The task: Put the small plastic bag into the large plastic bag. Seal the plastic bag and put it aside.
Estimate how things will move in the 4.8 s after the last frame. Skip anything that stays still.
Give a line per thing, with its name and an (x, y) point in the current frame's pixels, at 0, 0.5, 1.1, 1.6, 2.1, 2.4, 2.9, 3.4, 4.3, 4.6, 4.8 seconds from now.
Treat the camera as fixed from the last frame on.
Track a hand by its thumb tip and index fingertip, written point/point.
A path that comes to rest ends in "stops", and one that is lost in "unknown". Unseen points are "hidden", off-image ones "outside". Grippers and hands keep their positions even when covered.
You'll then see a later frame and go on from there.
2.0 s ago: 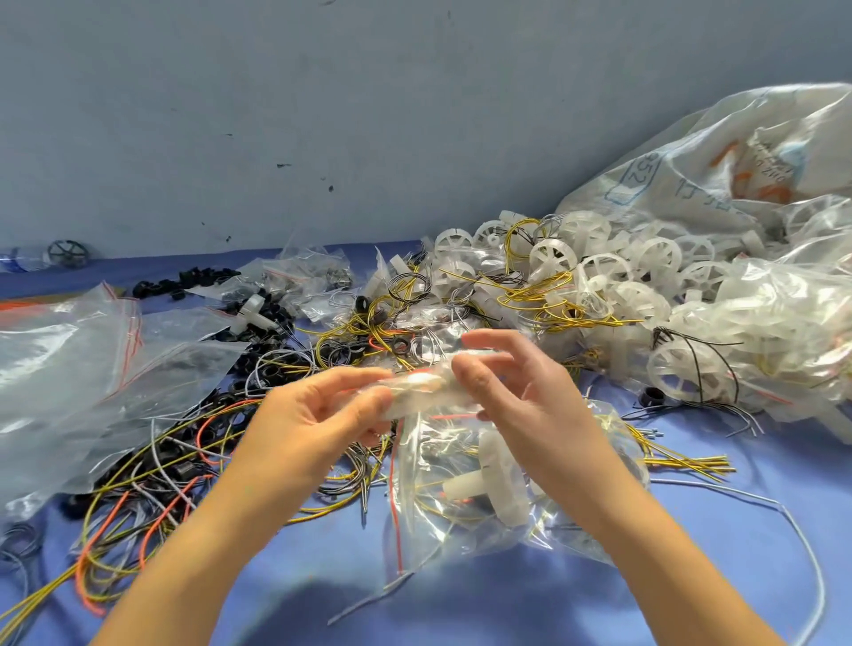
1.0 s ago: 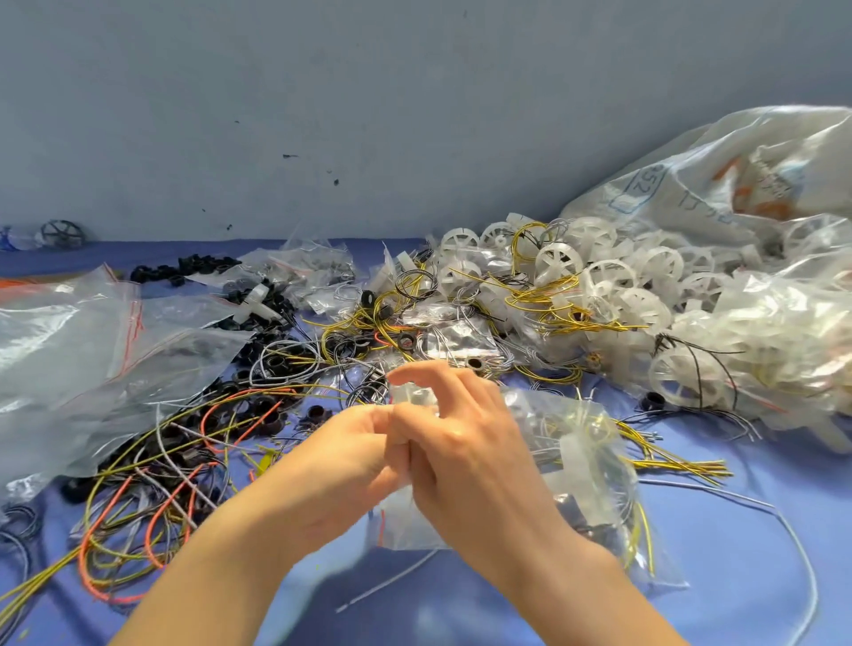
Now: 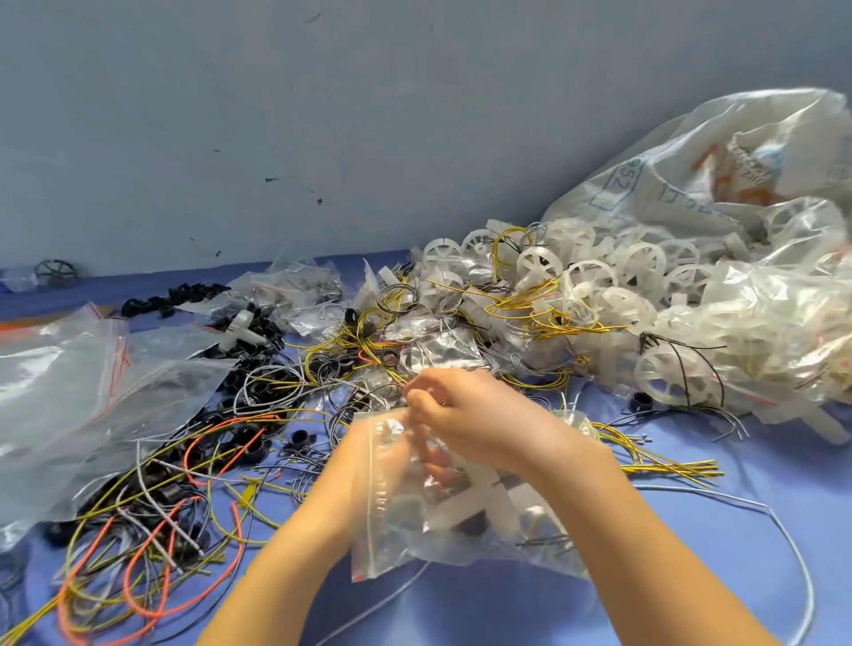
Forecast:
small clear plastic bag: (426, 436) (445, 444) (485, 385) (479, 390) (507, 502) (503, 497) (501, 500) (502, 491) (503, 495) (508, 499) (511, 500)
large zip bag with white plastic wheels: (473, 495) (476, 480) (412, 328) (414, 329) (431, 436) (429, 428) (426, 439) (434, 452) (437, 452) (443, 445) (447, 439)
left hand: (427, 446)/(446, 450) (392, 549)/(400, 524) (304, 208)/(289, 181) (301, 219)/(292, 180) (338, 317)/(352, 294) (433, 299)/(432, 271) (453, 299)/(454, 282) (469, 301)/(467, 318) (456, 294)/(464, 313) (436, 300)/(434, 318) (404, 303)/(406, 319)
right hand: (413, 392)/(405, 402) (389, 369)/(394, 388) (519, 205)/(505, 211) (524, 205)/(504, 221) (507, 290)/(493, 297) (478, 284)/(462, 289) (470, 289)/(454, 286) (463, 294)/(450, 297) (465, 291)/(453, 282) (489, 281)/(479, 272) (517, 275)/(503, 260)

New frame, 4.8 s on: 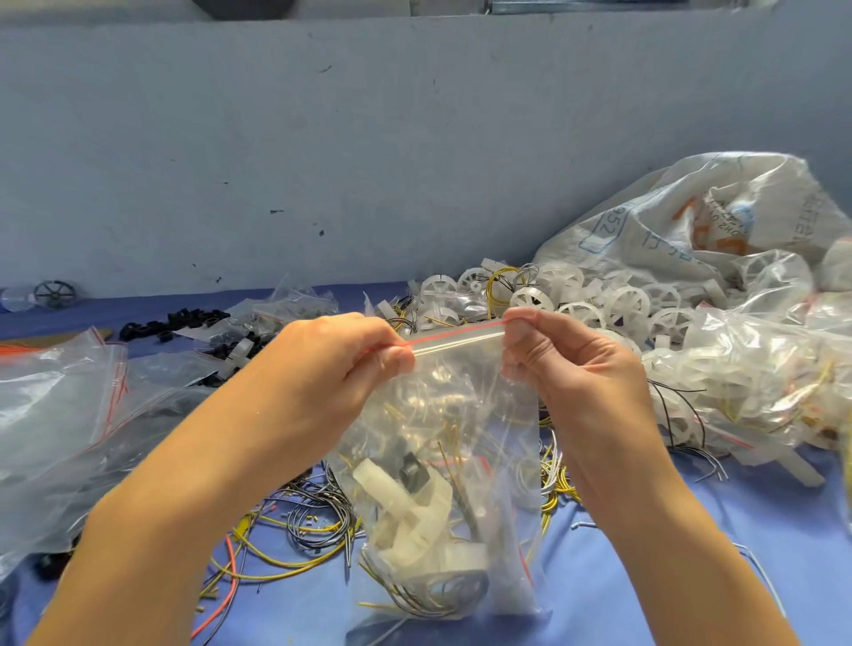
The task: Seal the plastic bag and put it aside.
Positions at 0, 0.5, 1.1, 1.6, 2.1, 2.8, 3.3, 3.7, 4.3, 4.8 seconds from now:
small clear plastic bag: (505, 539) (517, 533) (531, 528) (539, 554) (536, 559) (523, 522) (498, 519) (489, 515) (494, 498) (588, 538)
large zip bag with white plastic wheels: (446, 480) (453, 464) (469, 458) (468, 485) (466, 491) (466, 458) (439, 451) (433, 457) (429, 472) (498, 475)
left hand: (409, 349)/(410, 362) (366, 348)/(373, 363) (386, 347)/(388, 326) (414, 340)/(430, 304) (445, 341)/(454, 342) (382, 305)/(395, 321) (333, 303)/(347, 314) (414, 295)/(410, 263) (467, 351)/(467, 360) (422, 365)/(415, 379)
right hand: (512, 329)/(500, 313) (553, 317)/(545, 314) (555, 326)/(561, 298) (430, 351)/(424, 356) (440, 352)/(437, 357) (504, 345)/(500, 346) (529, 344)/(518, 341) (511, 335)/(497, 338) (484, 332)/(462, 336) (571, 309)/(550, 303)

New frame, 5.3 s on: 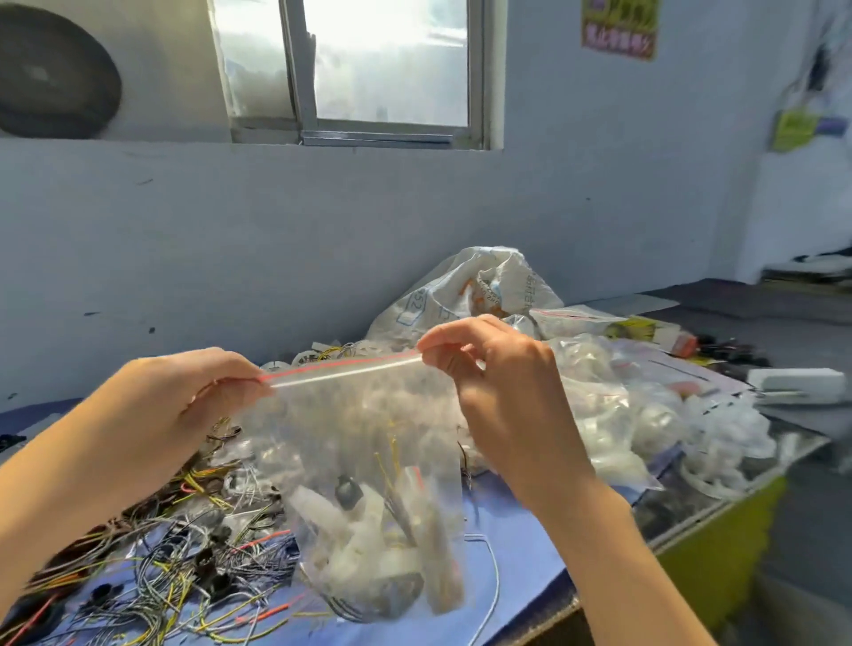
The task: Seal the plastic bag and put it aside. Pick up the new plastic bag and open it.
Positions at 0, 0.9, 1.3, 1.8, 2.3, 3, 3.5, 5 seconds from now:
large zip bag with white plastic wheels: (373, 480) (634, 347) (590, 405) (570, 366) hidden hidden hidden hidden
clear zip bag with red strip: hidden hidden hidden hidden hidden outside outside (245, 591)
left hand: (256, 392)/(275, 398) (584, 318)/(600, 319) (565, 372)/(575, 377) (553, 384)/(561, 386) (297, 417)/(307, 420) outside outside (261, 579)/(263, 539)
right hand: (437, 354)/(417, 348) (685, 357)/(671, 357) (650, 392)/(647, 395) (577, 386)/(571, 392) (323, 412)/(326, 410) (109, 529)/(106, 511) (166, 500)/(157, 488) (323, 492)/(320, 479)

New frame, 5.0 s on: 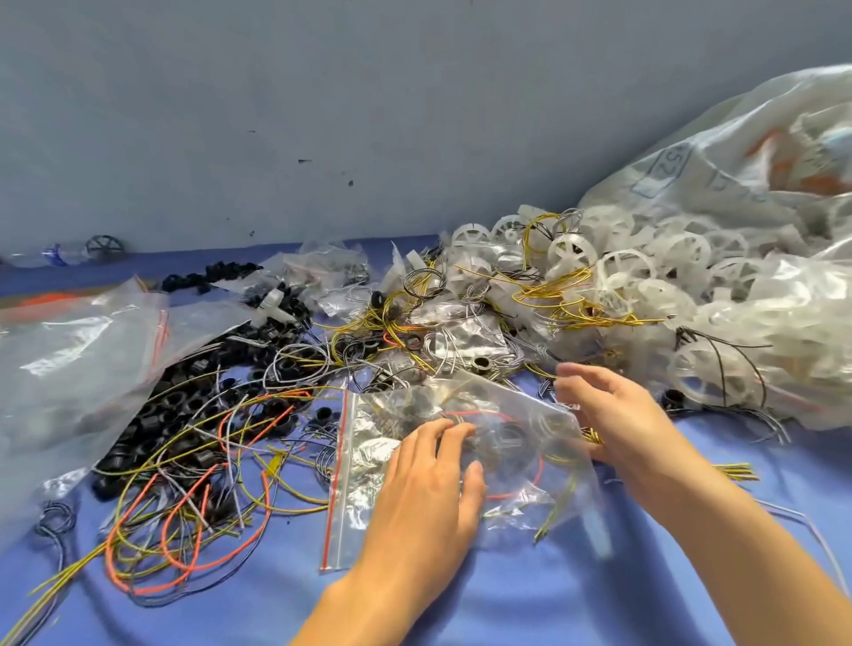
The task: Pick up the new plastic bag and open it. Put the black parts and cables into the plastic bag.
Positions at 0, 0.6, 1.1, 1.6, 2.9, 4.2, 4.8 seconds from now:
clear zip bag with red strip: (459, 466) (465, 456) (473, 468) (520, 472) (661, 510) (681, 529) (681, 529)
coiled black cable: hidden hidden hidden hidden (483, 448) (465, 392) (451, 379)
left hand: (478, 461)/(478, 417) (504, 479)/(509, 448) (418, 465)/(399, 410) (423, 452)/(434, 428) (471, 455)/(482, 430) (437, 399)/(461, 356) (380, 368)/(391, 379)
right hand: (553, 384)/(545, 368) (542, 384)/(515, 347) (551, 431)/(564, 386) (626, 409)/(598, 382) (521, 466)/(509, 412) (488, 394)/(478, 376) (515, 396)/(501, 405)

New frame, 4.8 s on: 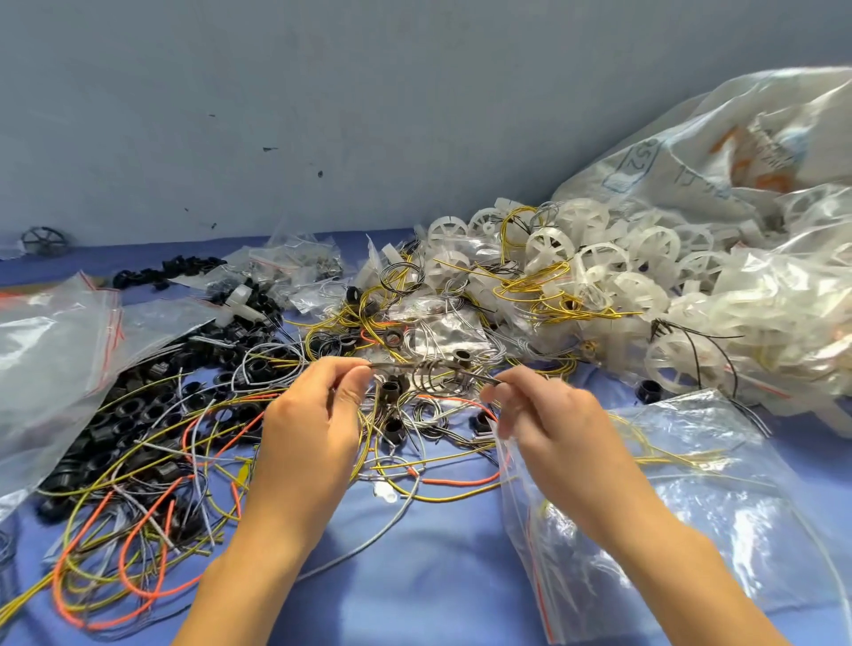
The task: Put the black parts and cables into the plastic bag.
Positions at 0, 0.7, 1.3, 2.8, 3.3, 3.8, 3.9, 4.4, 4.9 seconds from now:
clear zip bag with red strip: (672, 526) (672, 526) (691, 517) (509, 487) (537, 475) (624, 454) (622, 464) (714, 528) (733, 520)
coiled black cable: (437, 377) (475, 358) (502, 461) (606, 518) (675, 500) (754, 515) (761, 515) (828, 517) (842, 519)
left hand: (361, 369)/(373, 379) (454, 408)/(478, 377) (466, 489)/(479, 514) (640, 462)/(610, 467) (611, 488)/(653, 487) (466, 397)/(495, 409) (485, 433)/(500, 448) (556, 428)/(586, 412) (596, 446)/(578, 433)
right hand: (502, 393)/(488, 403) (453, 398)/(445, 401) (530, 453)/(518, 434) (586, 359)/(570, 337) (657, 387)/(641, 388) (745, 395)/(738, 383) (760, 389)/(752, 373) (622, 422)/(570, 355) (652, 416)/(666, 423)

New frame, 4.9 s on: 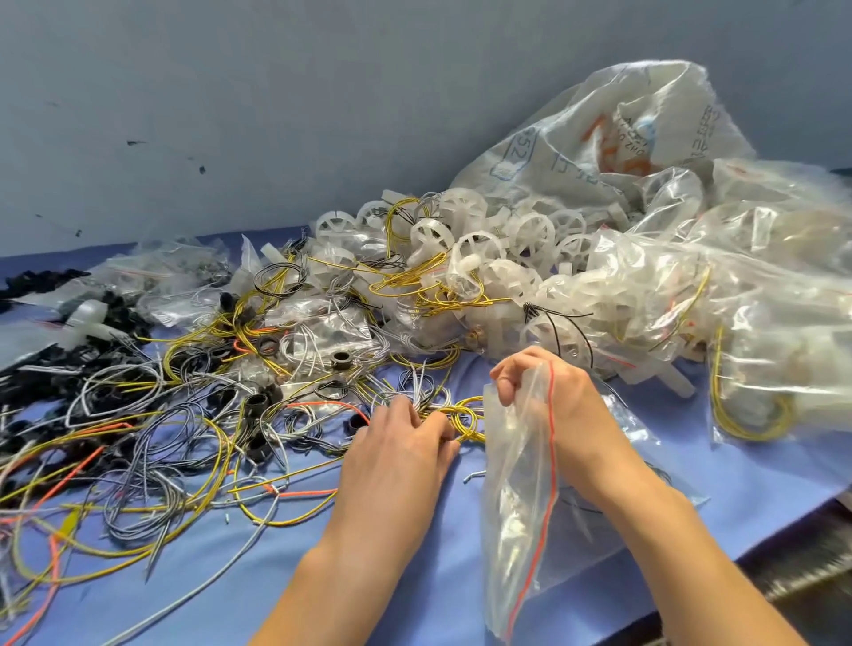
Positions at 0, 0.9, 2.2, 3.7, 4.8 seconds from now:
clear zip bag with red strip: (566, 495) (468, 482) (419, 479) (449, 488) (396, 442)
coiled black cable: (655, 480) (543, 481) (484, 493) (525, 499) (473, 465)
coiled yellow cable: (463, 420) (58, 347) (48, 393) (248, 438) (403, 431)
left hand: (462, 436)/(449, 425) (50, 362)/(68, 358) outside/(32, 341) (229, 457)/(251, 444) (383, 455)/(398, 452)
right hand: (508, 401)/(511, 408) (393, 385)/(357, 379) (173, 429)/(137, 437) (362, 472)/(364, 440) (309, 420)/(297, 403)

